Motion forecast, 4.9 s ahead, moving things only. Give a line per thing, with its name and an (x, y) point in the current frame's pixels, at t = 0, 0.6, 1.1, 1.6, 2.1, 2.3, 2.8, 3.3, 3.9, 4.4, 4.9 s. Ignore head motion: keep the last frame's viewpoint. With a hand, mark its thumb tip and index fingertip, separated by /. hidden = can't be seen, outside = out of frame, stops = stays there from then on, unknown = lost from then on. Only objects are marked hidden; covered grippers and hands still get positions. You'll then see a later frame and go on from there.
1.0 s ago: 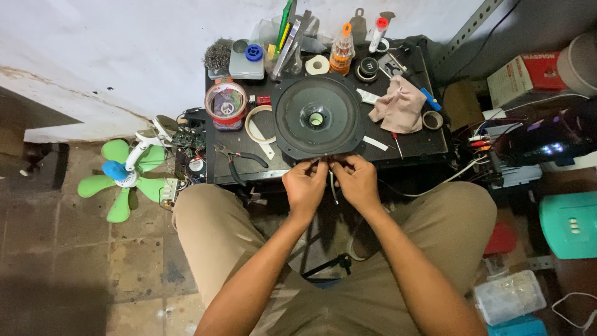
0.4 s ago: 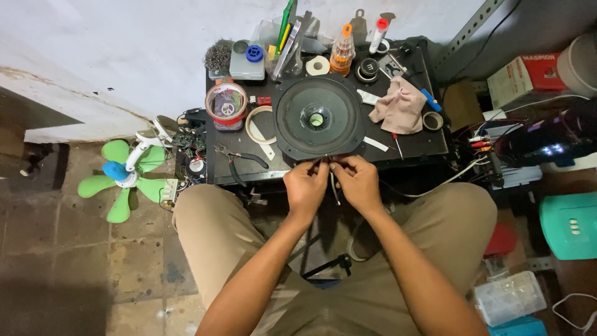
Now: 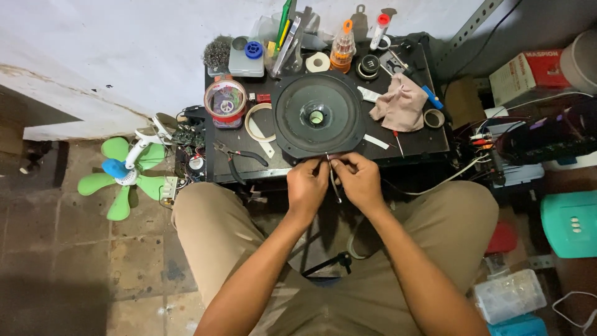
thin black-and-white speaker wire: (334, 186) (334, 187) (333, 187) (331, 184) (325, 169) (324, 170) (326, 176) (328, 181) (337, 185) (333, 178) (334, 183)
left hand: (325, 163)/(325, 170) (328, 168)/(328, 176) (326, 167)/(325, 172) (313, 164)/(312, 169) (307, 160)/(309, 166) (305, 159)/(308, 166) (305, 162)/(307, 168) (307, 168)/(307, 173) (324, 165)/(325, 176) (325, 166)/(325, 174) (320, 168)/(319, 180)
right hand: (335, 162)/(333, 159) (334, 161)/(330, 162) (335, 160)/(331, 157) (339, 160)/(339, 153) (320, 166)/(323, 162) (322, 166)/(324, 164) (324, 174)/(324, 177) (323, 182)/(323, 181) (336, 160)/(338, 166) (337, 160)/(335, 157) (337, 159)/(337, 161)

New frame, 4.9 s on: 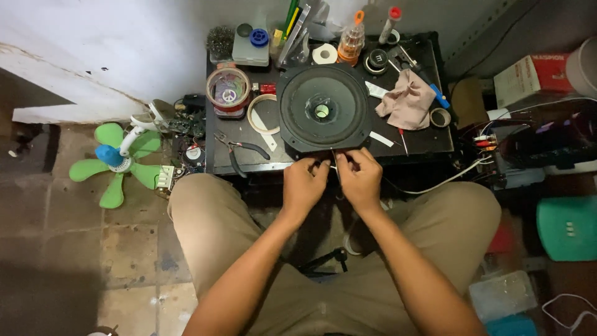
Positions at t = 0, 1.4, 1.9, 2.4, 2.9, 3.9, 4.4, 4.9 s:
left hand: (325, 163)/(323, 176) (325, 158)/(330, 166) (328, 159)/(328, 169) (332, 157)/(331, 164) (330, 157)/(331, 162) (329, 161)/(329, 173) (328, 157)/(331, 166) (330, 155)/(323, 174)

